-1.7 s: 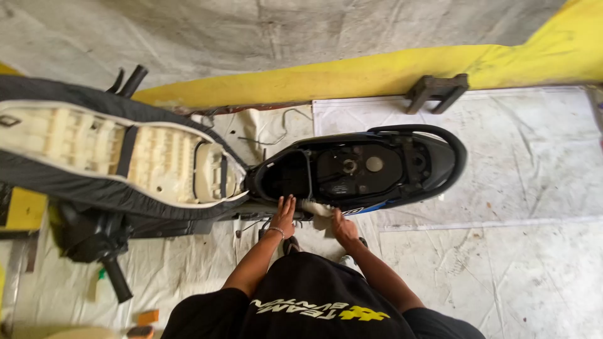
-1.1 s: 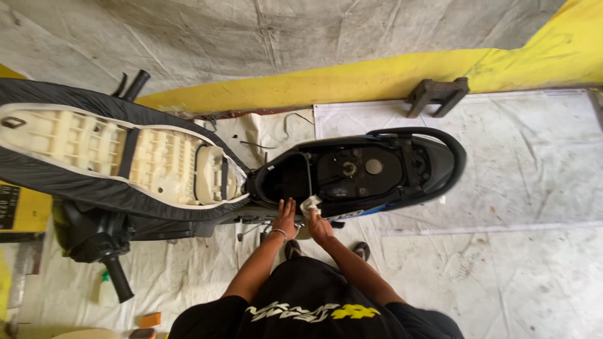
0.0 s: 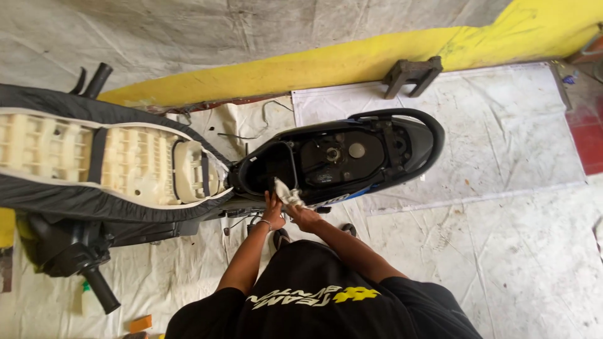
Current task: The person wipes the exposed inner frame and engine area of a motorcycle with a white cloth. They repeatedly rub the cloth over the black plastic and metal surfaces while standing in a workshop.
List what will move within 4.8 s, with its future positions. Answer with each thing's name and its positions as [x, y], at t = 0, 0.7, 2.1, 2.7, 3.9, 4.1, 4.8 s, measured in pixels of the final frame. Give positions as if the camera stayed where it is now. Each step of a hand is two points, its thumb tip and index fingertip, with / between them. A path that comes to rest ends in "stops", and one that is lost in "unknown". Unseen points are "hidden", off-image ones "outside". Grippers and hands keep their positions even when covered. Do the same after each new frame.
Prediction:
white cloth: [288, 196] [336, 179] [381, 158] [287, 204] [312, 195] [346, 181] [286, 193]
left hand: [280, 218]/[282, 189] [287, 220]/[278, 187] [287, 217]/[278, 190] [274, 217]/[278, 192] [276, 212]/[275, 189] [280, 214]/[275, 190] [294, 204]/[285, 189]
right hand: [294, 218]/[287, 200] [330, 194]/[338, 186] [385, 166]/[395, 166] [301, 211]/[305, 208] [322, 198]/[324, 193] [356, 188]/[358, 188] [291, 216]/[289, 200]

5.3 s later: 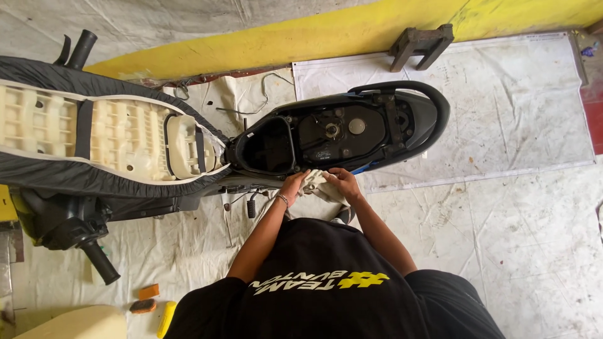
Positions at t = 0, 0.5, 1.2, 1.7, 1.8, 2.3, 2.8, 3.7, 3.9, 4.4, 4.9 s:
white cloth: [320, 184] [317, 191] [328, 184] [326, 176] [361, 150] [340, 160] [307, 180] [293, 176] [301, 179] [400, 179] [314, 190]
left hand: [308, 169]/[312, 176] [311, 176]/[320, 180] [288, 189]/[284, 166] [283, 189]/[285, 166] [282, 191]/[285, 169] [283, 189]/[282, 167] [273, 195]/[282, 171] [273, 194]/[282, 170] [276, 193]/[280, 168] stops
right hand: [326, 174]/[327, 171] [321, 180]/[316, 186] [321, 183]/[327, 187] [329, 171]/[334, 180] [359, 152]/[362, 150] [329, 171]/[337, 160] [312, 190]/[305, 184] [295, 197]/[288, 193] [302, 194]/[295, 191] [404, 179]/[408, 170] [325, 184]/[324, 184]

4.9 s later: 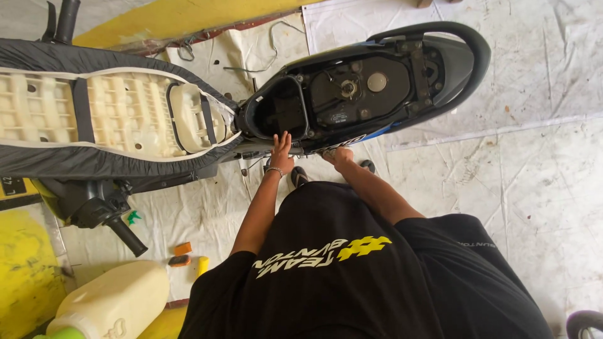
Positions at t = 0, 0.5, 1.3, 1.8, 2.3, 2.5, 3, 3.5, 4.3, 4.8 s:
white cloth: [328, 152] [396, 139] [348, 144] [360, 142] [333, 155] [376, 144] [315, 157] [366, 131] [312, 153] [371, 124]
right hand: [339, 145]/[338, 145] [401, 135]/[399, 127] [340, 144]/[348, 132] [351, 143]/[359, 145] [346, 146]/[344, 145] [388, 138]/[386, 138] [326, 161]/[320, 156] [364, 142]/[368, 129] [318, 153]/[308, 147] [377, 132]/[376, 132]

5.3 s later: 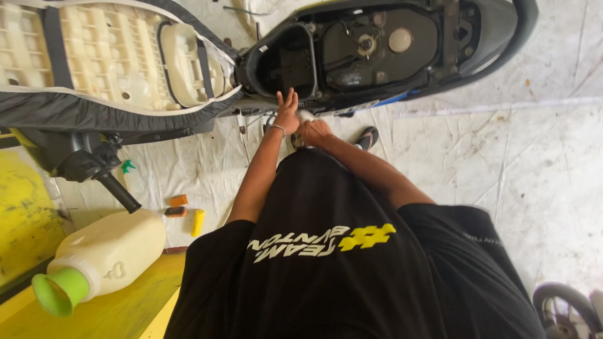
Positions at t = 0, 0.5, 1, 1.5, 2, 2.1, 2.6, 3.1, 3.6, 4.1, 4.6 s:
white cloth: [302, 122] [383, 98] [317, 117] [387, 103] [385, 89] [364, 104] [350, 113] [327, 114] [367, 100] [404, 92] [340, 116]
right hand: [301, 135]/[300, 127] [389, 97]/[392, 98] [315, 131]/[316, 120] [396, 97]/[402, 93] [361, 97]/[367, 95] [339, 104]/[344, 99] [356, 120]/[357, 108] [336, 116]/[339, 118] [371, 107]/[374, 108] [375, 97]/[375, 100] [343, 121]/[344, 117]

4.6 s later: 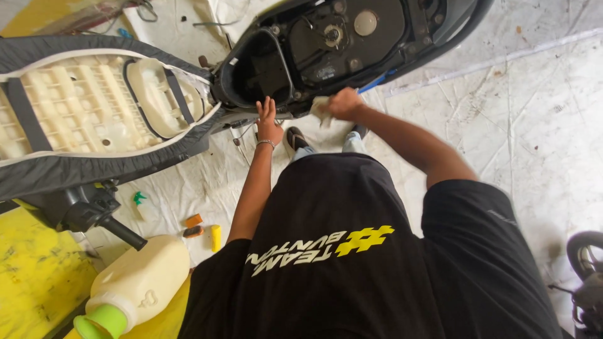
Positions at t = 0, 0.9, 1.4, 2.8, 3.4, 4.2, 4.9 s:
white cloth: [321, 109] [353, 80] [377, 71] [358, 84] [297, 118] [299, 112] [337, 90]
left hand: [275, 126]/[274, 99] [288, 115]/[278, 94] [286, 117]/[279, 95] [278, 126]/[277, 96] [288, 123]/[274, 96] stops
right hand: [326, 114]/[326, 109] [340, 94]/[342, 82] [384, 71]/[387, 65] [355, 84]/[373, 70] [301, 119]/[314, 110] [298, 121]/[296, 105] [334, 106]/[335, 90]

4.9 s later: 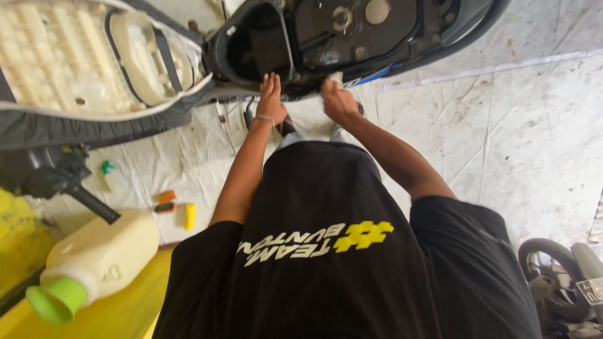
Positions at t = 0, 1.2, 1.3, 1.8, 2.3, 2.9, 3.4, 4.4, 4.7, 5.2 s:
white cloth: [334, 79] [319, 81] [314, 84] [339, 68] [304, 96] [390, 65] [284, 104] [329, 87] [309, 86] [385, 55]
right hand: [329, 96]/[332, 80] [309, 90]/[314, 90] [303, 94]/[306, 94] [350, 78]/[350, 71] [303, 106]/[306, 99] [395, 60]/[405, 54] [301, 110]/[305, 89] [324, 87]/[336, 84] [314, 93]/[320, 81] [383, 55]/[390, 56]

